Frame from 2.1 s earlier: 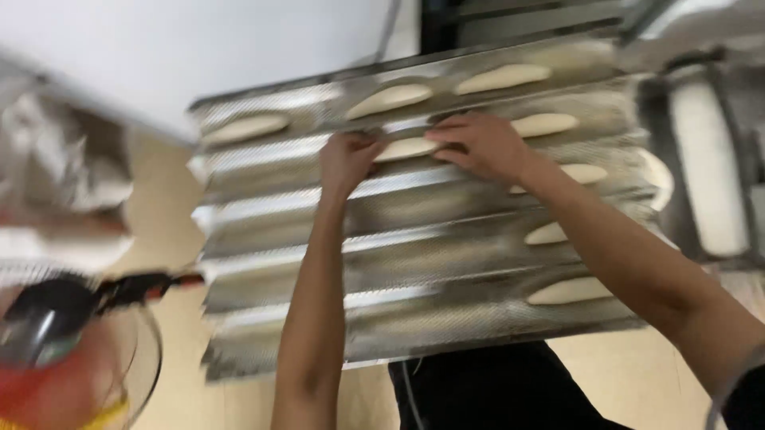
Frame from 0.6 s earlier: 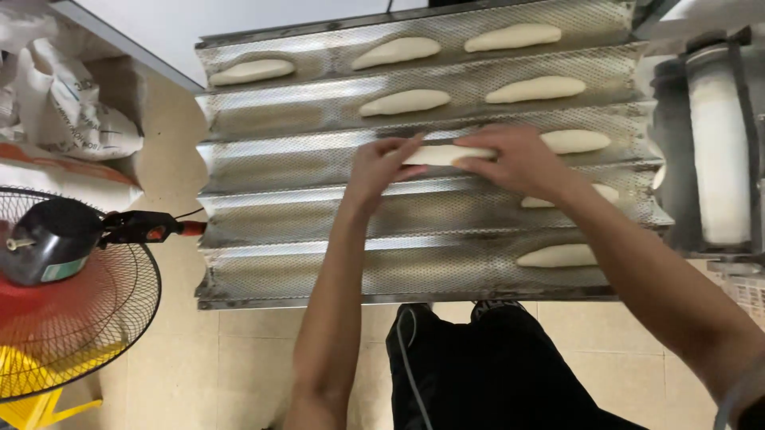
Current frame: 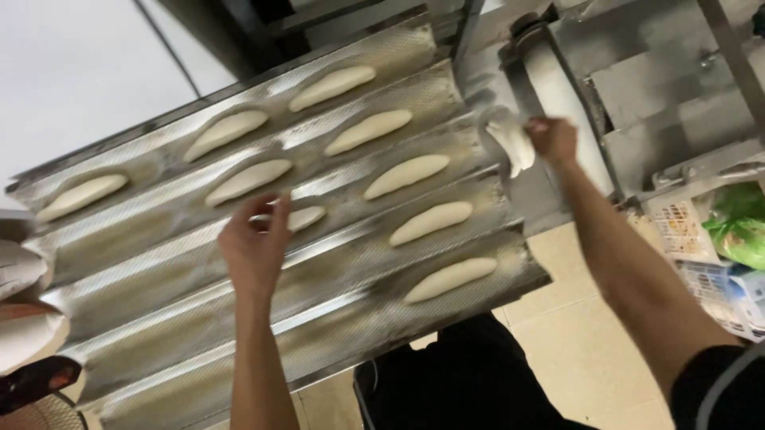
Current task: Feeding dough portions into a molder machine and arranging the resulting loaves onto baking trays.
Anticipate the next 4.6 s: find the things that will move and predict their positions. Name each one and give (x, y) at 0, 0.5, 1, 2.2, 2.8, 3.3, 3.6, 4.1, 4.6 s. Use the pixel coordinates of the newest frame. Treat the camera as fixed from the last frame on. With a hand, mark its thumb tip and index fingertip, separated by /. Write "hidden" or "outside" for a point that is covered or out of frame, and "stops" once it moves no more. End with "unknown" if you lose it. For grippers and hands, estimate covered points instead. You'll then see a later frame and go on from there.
shaped dough loaf: (516, 134) (533, 100) (315, 269) (295, 278) stops
shaped dough loaf: hidden (529, 128) hidden (526, 113) (292, 333) (309, 346) stops
shaped dough loaf: hidden (507, 146) (507, 146) (507, 146) (507, 146) (507, 146) (500, 146) (371, 145) (130, 233)
left hand: (287, 200)/(276, 198) (456, 153)/(449, 146) (279, 272)/(282, 261) (491, 168)/(460, 148) (272, 327)/(267, 322) (317, 264)/(310, 256) (397, 195)/(395, 190) (330, 169)/(340, 133) (111, 230)/(109, 228)
right hand: (525, 128)/(529, 119) (536, 97)/(532, 94) (333, 276)/(314, 258) (533, 138)/(535, 101) (325, 327)/(310, 316) (521, 129)/(522, 125) (495, 148)/(509, 144) (414, 157)/(385, 128) (140, 237)/(119, 231)

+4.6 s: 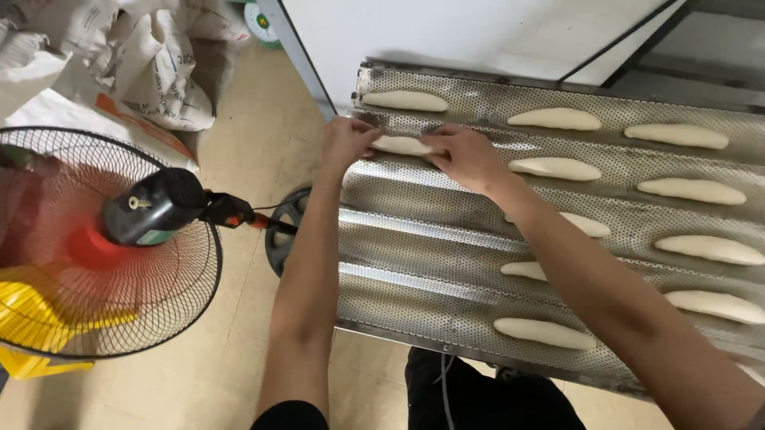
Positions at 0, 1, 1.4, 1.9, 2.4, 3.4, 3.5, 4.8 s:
left hand: (381, 134)/(374, 131) outside outside outside outside outside outside outside
right hand: (429, 154)/(415, 140) outside outside unknown

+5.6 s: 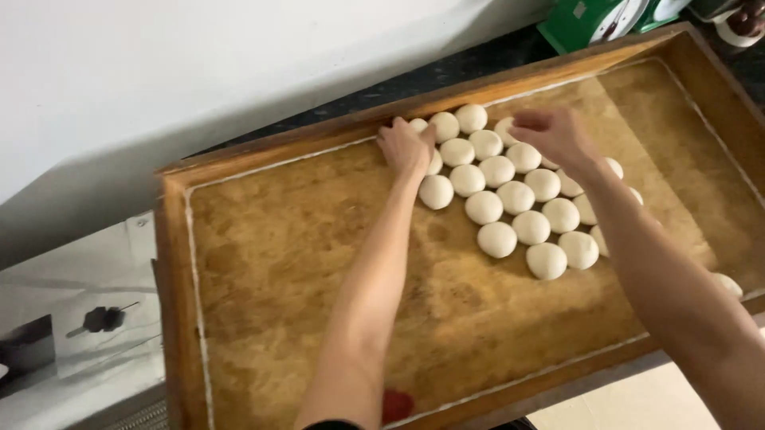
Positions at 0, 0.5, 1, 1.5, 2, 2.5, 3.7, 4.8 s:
round dough ball: (416, 128) (402, 104) (293, 198) outside (127, 410) (36, 375) hidden hidden
round dough ball: (471, 118) (465, 78) (283, 160) (91, 423) (19, 379) hidden hidden hidden
round dough ball: (443, 125) (443, 125) (341, 137) (47, 362) hidden hidden hidden hidden
left hand: (439, 127)/(407, 125) (421, 106)/(414, 106) (320, 164)/(298, 145) (86, 426)/(130, 393) (90, 409)/(129, 359) (43, 421)/(87, 362) outside unknown
right hand: (507, 134)/(514, 115) (453, 99)/(463, 70) (366, 123)/(340, 125) (69, 363)/(70, 331) (52, 367)/(43, 347) (72, 364)/(65, 338) outside unknown

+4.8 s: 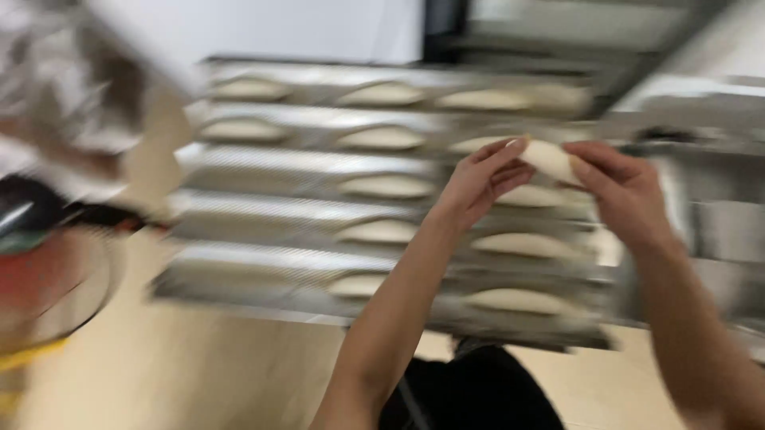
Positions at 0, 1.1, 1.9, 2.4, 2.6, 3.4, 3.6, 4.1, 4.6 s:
shaped dough loaf: (550, 160) (245, 184) stops
shaped dough loaf: hidden hidden (640, 216) (667, 194) (525, 213) (229, 230) stops
shaped dough loaf: hidden hidden hidden hidden hidden hidden hidden (621, 223) (665, 223)
left hand: (513, 146)/(522, 146) (325, 152)/(325, 150) (555, 206)/(545, 207) (613, 210)/(584, 186) (508, 202)/(512, 196) (213, 206)/(194, 200) (308, 205)/(303, 201) (522, 252)/(514, 240) (602, 224)/(572, 207)
right hand: (580, 168)/(569, 148) (710, 192)/(714, 181) (620, 238)/(639, 223) (668, 219)/(665, 201) (537, 238)/(533, 210) (450, 180)/(455, 167) (678, 236)/(674, 227) (618, 231)/(629, 239) (657, 255)/(684, 214)

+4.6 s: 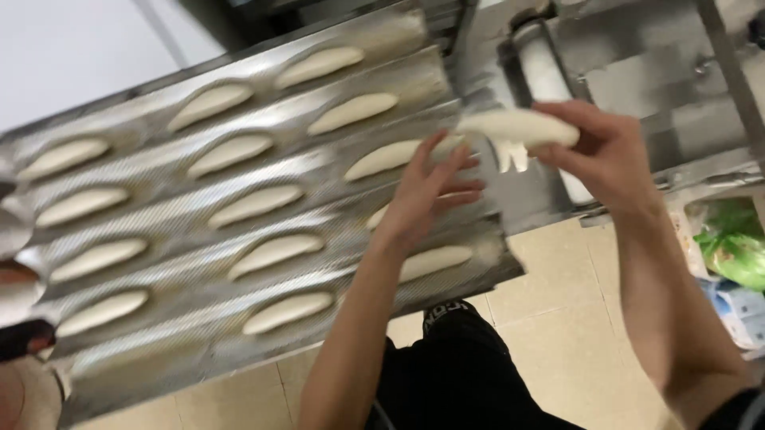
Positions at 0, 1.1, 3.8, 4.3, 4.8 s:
perforated baguette tray: (263, 209) (263, 209) outside outside outside
shaped dough loaf: (229, 154) (229, 154) outside outside hidden
shaped dough loaf: (256, 204) (256, 204) outside outside hidden
shaped dough loaf: (276, 254) (276, 254) outside outside hidden
shaped dough loaf: (288, 312) (288, 312) outside outside hidden
shaped dough loaf: (81, 205) (81, 205) outside outside hidden
shaped dough loaf: (98, 259) (98, 259) outside outside hidden
shaped dough loaf: (103, 312) (103, 312) outside hidden hidden
shaped dough loaf: (516, 127) (128, 338) outside hidden hidden
left hand: (456, 152)/(442, 139) (75, 340)/(60, 344) outside outside outside
right hand: (526, 159)/(536, 108) (301, 174)/(298, 141) unknown

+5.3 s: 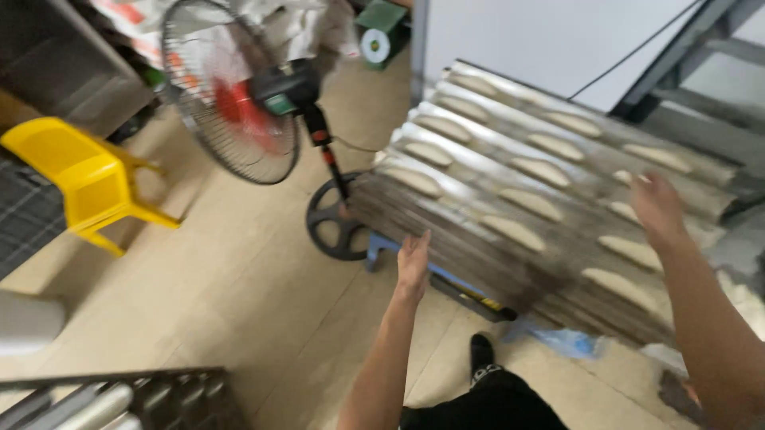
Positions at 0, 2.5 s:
perforated baguette tray: (550, 179) (346, 250)
left hand: (425, 240)/(409, 236) outside/(305, 405)
right hand: (630, 181)/(638, 180) (470, 143)/(459, 130)

